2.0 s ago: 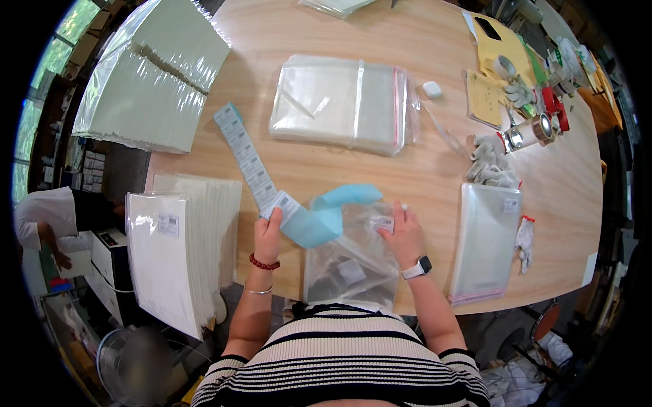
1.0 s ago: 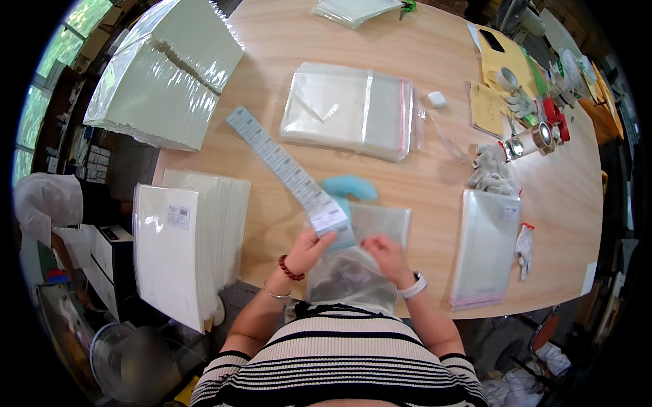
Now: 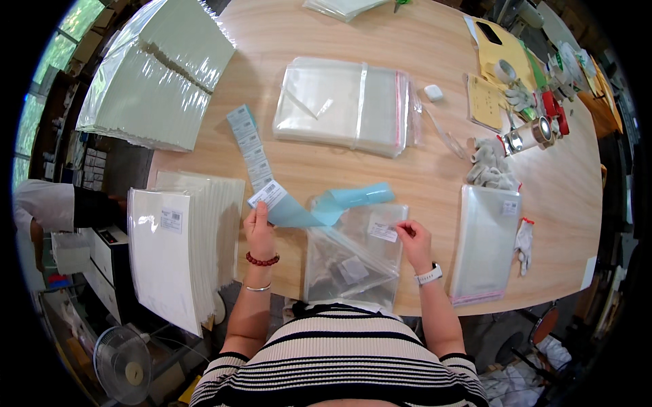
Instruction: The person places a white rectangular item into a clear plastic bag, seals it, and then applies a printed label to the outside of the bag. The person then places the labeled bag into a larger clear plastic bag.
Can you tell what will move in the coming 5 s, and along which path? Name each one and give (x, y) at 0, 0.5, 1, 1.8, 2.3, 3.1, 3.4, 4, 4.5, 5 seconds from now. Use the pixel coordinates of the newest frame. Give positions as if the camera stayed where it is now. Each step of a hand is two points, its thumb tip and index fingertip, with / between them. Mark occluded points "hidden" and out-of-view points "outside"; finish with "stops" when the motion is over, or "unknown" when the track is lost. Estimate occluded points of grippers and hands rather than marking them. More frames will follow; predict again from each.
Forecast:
label strip with blue backing: (275, 201) (282, 205) (276, 202) (324, 217) (320, 217) (295, 213) (290, 210) (320, 217) (331, 217) (290, 216)
white barcode label: hidden hidden hidden (339, 228) (336, 260) (381, 224) (381, 225) hidden hidden hidden
white barcode label: hidden hidden hidden hidden hidden hidden hidden (328, 227) (344, 235) (386, 228)
left hand: (260, 205)/(272, 202) (267, 212)/(277, 209) (263, 206)/(273, 202) (332, 232)/(342, 228) (313, 226)/(324, 226) (287, 217)/(295, 210) (281, 216)/(290, 209) (324, 243)/(331, 232) (334, 235)/(345, 237) (276, 216)/(287, 212)
right hand: (398, 229)/(399, 226) (395, 212)/(402, 207) (395, 227)/(397, 225) (356, 246)/(353, 231) (359, 272)/(352, 266) (392, 214)/(402, 205) (398, 213)/(405, 214) (356, 268)/(357, 264) (360, 252)/(358, 243) (400, 225)/(399, 222)

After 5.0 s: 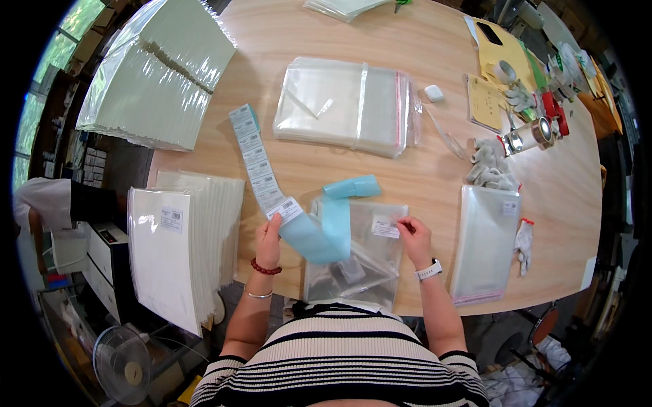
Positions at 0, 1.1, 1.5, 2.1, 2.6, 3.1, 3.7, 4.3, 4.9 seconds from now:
label strip with blue backing: (290, 216) (259, 205) (325, 218) (304, 216) (292, 215) (291, 214) (288, 217) (290, 218) (319, 222)
white barcode label: hidden hidden (342, 238) (354, 269) (381, 225) (381, 225) (382, 227) (369, 242) hidden
left hand: (276, 216)/(287, 212) (240, 210)/(250, 197) (334, 246)/(341, 237) (294, 217)/(307, 217) (284, 218)/(296, 217) (283, 219)/(294, 218) (277, 218)/(289, 217) (280, 223)/(291, 219) (331, 253)/(338, 240)
right hand: (400, 225)/(399, 222) (382, 241)/(384, 240) (363, 238)/(360, 230) (374, 267)/(372, 264) (392, 223)/(394, 218) (398, 212)/(403, 211) (394, 221)/(397, 220) (380, 256)/(379, 252) (351, 247)/(349, 236)

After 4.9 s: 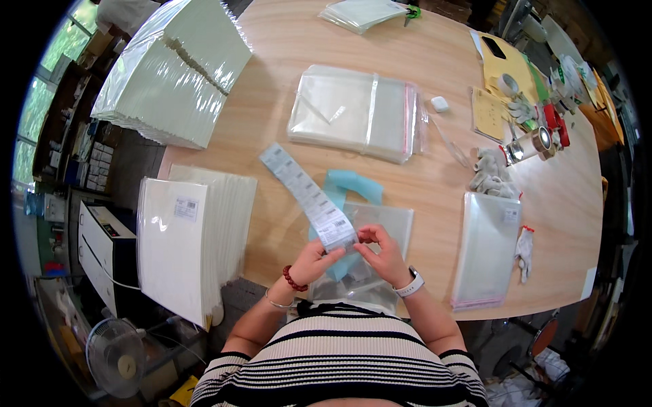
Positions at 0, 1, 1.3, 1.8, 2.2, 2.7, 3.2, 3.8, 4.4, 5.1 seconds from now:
label strip with blue backing: (330, 220) (311, 221) (292, 215) (290, 183) (319, 206) (332, 218) (302, 226) (305, 228) (292, 189) (339, 213)
white barcode label: (341, 239) (389, 229) (388, 229) (390, 228) hidden hidden hidden hidden hidden hidden
white barcode label: hidden hidden hidden hidden hidden (347, 246) (390, 231) (387, 225) (372, 244) hidden
left hand: (339, 250)/(347, 238) (294, 223)/(304, 219) (261, 208)/(269, 206) (255, 179)/(259, 164) (314, 226)/(319, 228) (339, 239)/(349, 239) (277, 217)/(287, 213) (282, 222)/(291, 218) (281, 201)/(285, 185) (343, 243)/(353, 242)
right hand: (359, 245)/(358, 235) (398, 226)/(400, 221) (401, 218)/(409, 210) (405, 222)/(408, 219) (356, 277)/(356, 271) (364, 254)/(362, 246) (403, 230)/(404, 227) (401, 215)/(408, 210) (373, 260)/(377, 258) (367, 253)/(366, 244)

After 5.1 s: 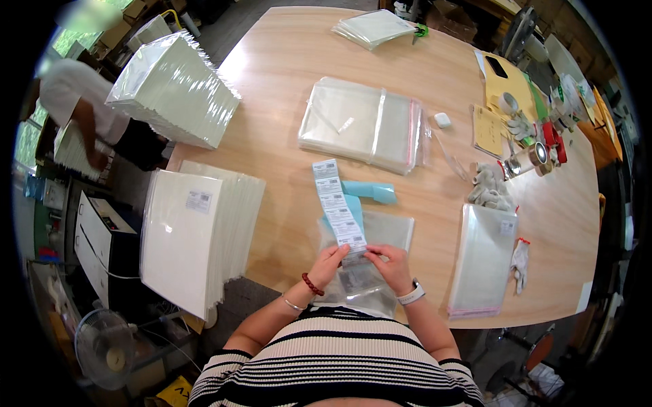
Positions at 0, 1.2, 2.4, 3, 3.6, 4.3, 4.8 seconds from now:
label strip with blue backing: (343, 218) (314, 221) (342, 215) (319, 223) (322, 222) (325, 208) (339, 219)
white barcode label: (354, 249) (387, 234) hidden hidden hidden hidden hidden
white barcode label: hidden hidden (350, 248) (395, 240) (389, 234) hidden hidden
left hand: (346, 246)/(355, 247) (303, 228)/(312, 228) (343, 240)/(352, 241) (294, 221)/(304, 221) (295, 223)/(304, 224) (310, 228)/(318, 223) (344, 242)/(353, 242)
right hand: (368, 257)/(368, 248) (403, 227)/(407, 222) (366, 256)/(364, 245) (405, 237)/(405, 235) (401, 225)/(408, 220) (352, 287)/(354, 283) (368, 258)/(366, 250)

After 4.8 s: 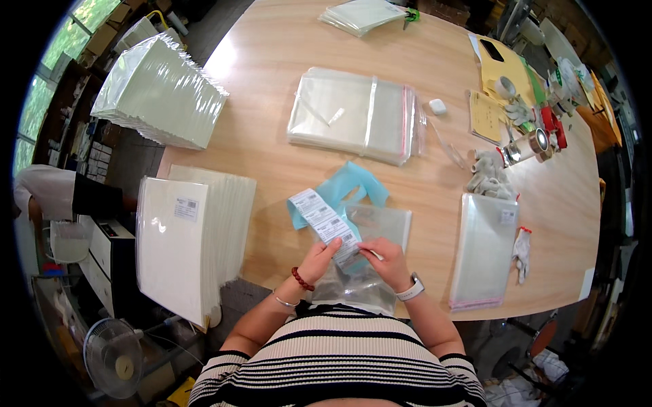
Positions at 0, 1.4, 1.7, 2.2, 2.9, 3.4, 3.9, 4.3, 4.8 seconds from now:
label strip with blue backing: (332, 216) (295, 212) (306, 217) (334, 212) (336, 213) (330, 220) (329, 222) (331, 219) (316, 201)
white barcode label: (348, 253) (385, 227) (384, 232) hidden hidden hidden hidden hidden hidden
white barcode label: hidden hidden hidden (345, 245) (347, 248) (387, 238) (384, 226) (385, 227) hidden
left hand: (338, 240)/(348, 238) (230, 207)/(244, 204) (258, 210)/(266, 214) (343, 253)/(350, 244) (338, 244)/(348, 242) (302, 226)/(312, 225) (298, 230)/(309, 230) (292, 226)/(302, 224) (304, 233)/(312, 223)
right hand: (364, 255)/(362, 247) (404, 213)/(408, 213) (397, 229)/(397, 231) (370, 244)/(370, 247) (362, 259)/(360, 251) (401, 241)/(400, 239) (393, 223)/(399, 218) (400, 217)/(404, 215) (357, 280)/(360, 277)

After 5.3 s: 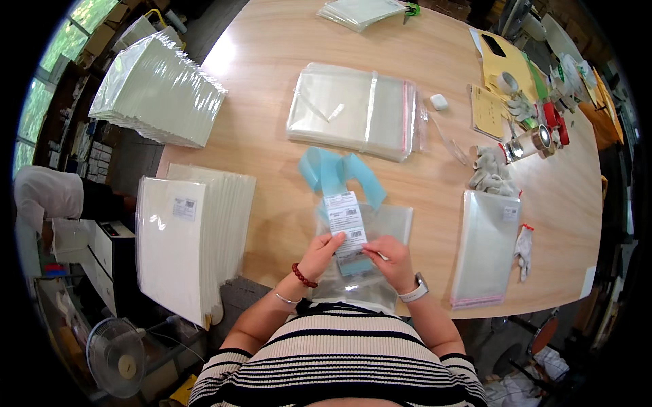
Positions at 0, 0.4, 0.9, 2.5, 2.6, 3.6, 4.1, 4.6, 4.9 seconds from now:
label strip with blue backing: (343, 209) (330, 213) (334, 215) (340, 207) (338, 208) (337, 218) (309, 206) (334, 206) (335, 207)
white barcode label: (351, 248) (384, 242) (385, 225) hidden hidden hidden hidden hidden hidden
white barcode label: hidden hidden hidden (348, 259) (351, 263) (387, 226) hidden hidden hidden
white barcode label: hidden hidden hidden hidden hidden hidden hidden (352, 241) (350, 255)
left hand: (341, 236)/(352, 236) (293, 218)/(303, 217) (290, 222)/(300, 219) (325, 226)/(336, 228) (320, 224)/(330, 226) (281, 219)/(291, 222) (247, 217)/(256, 215) (342, 232)/(356, 234) (337, 231)/(346, 232)
right hand: (367, 255)/(367, 246) (396, 244)/(397, 241) (395, 222)/(401, 213) (370, 259)/(368, 253) (375, 260)/(373, 255) (402, 216)/(406, 213) (362, 274)/(362, 272) (369, 249)/(367, 234) (371, 259)/(367, 252)

